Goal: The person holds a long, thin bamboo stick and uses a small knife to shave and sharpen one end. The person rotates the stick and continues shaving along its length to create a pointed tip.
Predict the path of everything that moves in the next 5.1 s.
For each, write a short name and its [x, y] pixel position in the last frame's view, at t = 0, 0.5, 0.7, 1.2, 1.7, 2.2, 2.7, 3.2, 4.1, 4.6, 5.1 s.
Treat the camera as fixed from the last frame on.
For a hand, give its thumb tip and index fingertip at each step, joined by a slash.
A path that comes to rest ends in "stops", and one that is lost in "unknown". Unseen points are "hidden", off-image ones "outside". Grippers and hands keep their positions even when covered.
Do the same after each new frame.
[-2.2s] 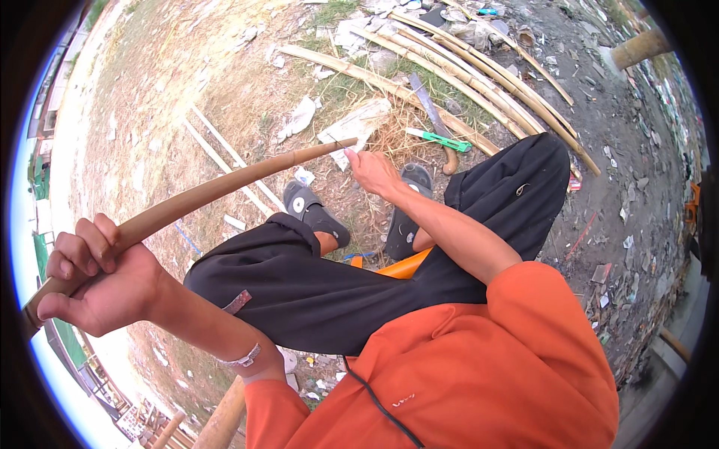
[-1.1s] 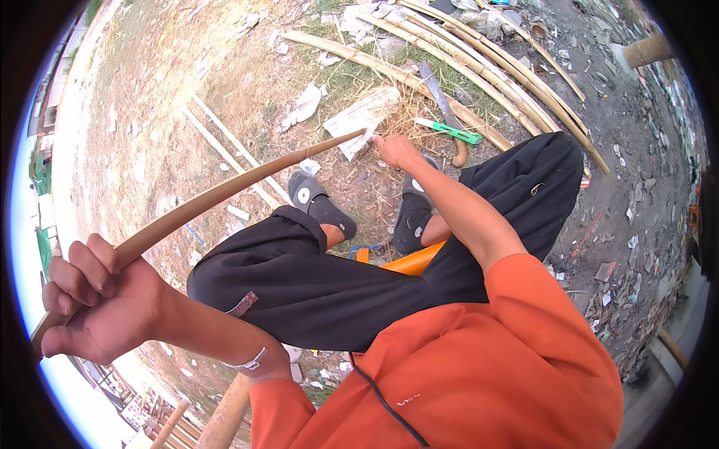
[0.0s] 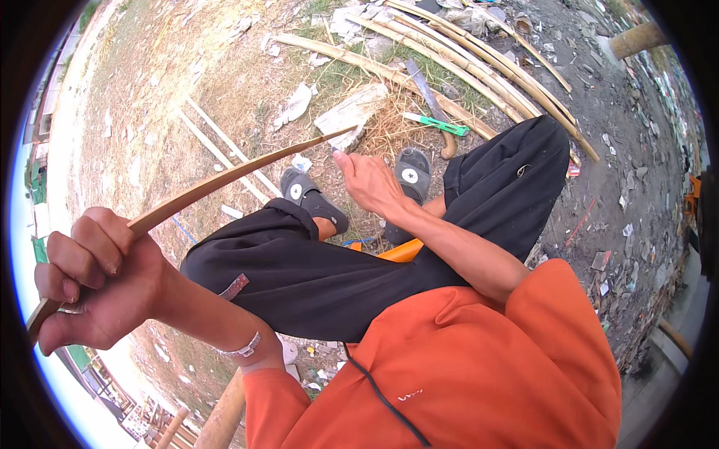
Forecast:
small blue-handled knife: [334, 148] [333, 147] [336, 146] [353, 145] [358, 144] [347, 138] [359, 135] [367, 139] [322, 143] [342, 139] [322, 144]
left hand: [56, 353]/[77, 296] [52, 344]/[77, 290] stops
right hand: [342, 153]/[356, 175] [342, 153]/[355, 173] [344, 152]/[356, 172] [355, 149]/[368, 169] [361, 147]/[372, 167] [351, 142]/[362, 160] [365, 141]/[376, 155] [371, 140]/[382, 152] [328, 146]/[346, 173] [347, 144]/[363, 167] [330, 148]/[349, 172]

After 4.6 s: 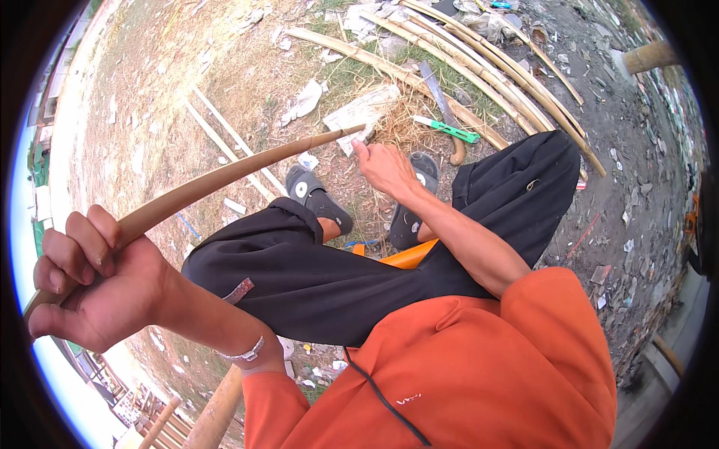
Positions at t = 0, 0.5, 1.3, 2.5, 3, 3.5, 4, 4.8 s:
long tapered bamboo stick: [185, 194] [189, 202] [195, 210] [203, 193] [204, 195] [182, 192] [184, 195] [185, 182]
small blue-handled knife: [351, 138] [330, 143] [338, 146] [362, 133] [370, 131] [341, 117] [341, 135] [361, 134]
right hand: [356, 144]/[371, 167] [339, 148]/[357, 173] [346, 149]/[365, 174] [366, 139]/[374, 158] [373, 134]/[385, 148] [345, 122]/[364, 147] [347, 135]/[368, 165] [366, 137]/[382, 159]

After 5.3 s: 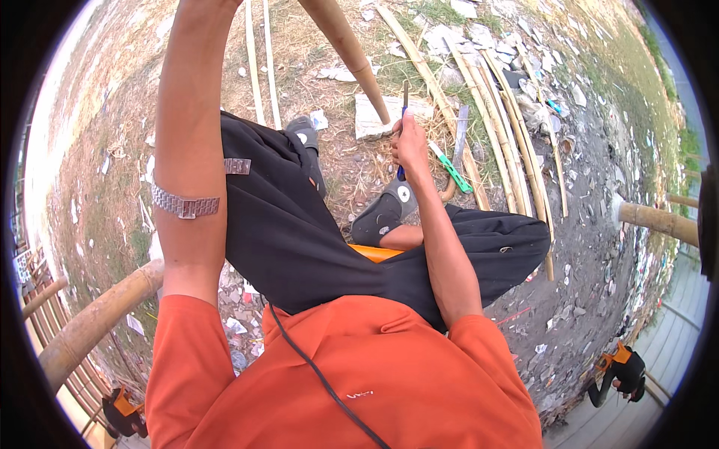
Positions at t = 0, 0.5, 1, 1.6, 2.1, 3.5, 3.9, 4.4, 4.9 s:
long tapered bamboo stick: [339, 36] [329, 42] [322, 34] [305, 17] [309, 2] outside [356, 13] [349, 23] [346, 11]
small blue-handled knife: [406, 107] [386, 96] [385, 100] [377, 93] [394, 96] [389, 121] [389, 126] [392, 137] [400, 120]
right hand: [410, 113]/[395, 137] [391, 101]/[385, 121] [388, 110]/[383, 129] [378, 103]/[377, 122] [397, 108]/[386, 127] [392, 124]/[387, 140] [391, 134]/[384, 148] [396, 138]/[392, 150] [403, 126]/[394, 143]

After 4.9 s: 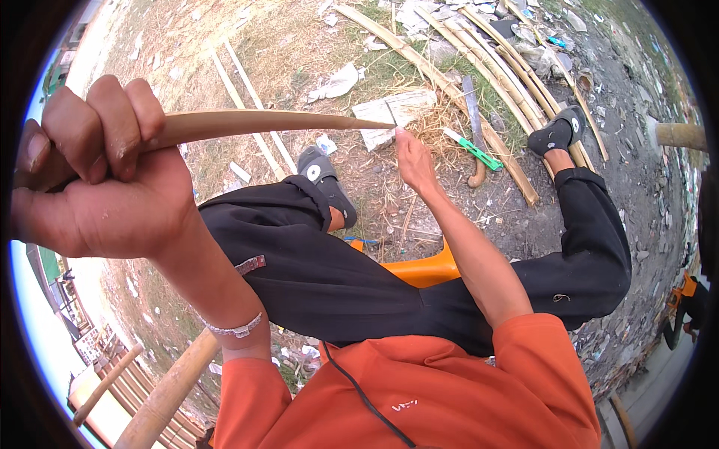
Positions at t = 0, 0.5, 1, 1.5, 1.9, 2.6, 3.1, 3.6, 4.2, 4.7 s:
long tapered bamboo stick: [213, 123] [168, 153] [113, 184] [39, 200] [42, 201] [48, 196] [42, 202] [133, 157] [158, 140] [165, 140]
small blue-handled knife: [395, 123] [381, 129] [390, 131] [398, 134] [399, 134] [398, 130] [398, 129] [367, 125] [358, 133] [374, 128]
right hand: [400, 130]/[399, 148] [387, 143]/[386, 161] [395, 139]/[396, 156] [400, 143]/[401, 148] [401, 141]/[404, 153] [401, 138]/[403, 151] [399, 142]/[400, 152] [376, 138]/[379, 157] [361, 145]/[367, 156] [378, 141]/[383, 158]

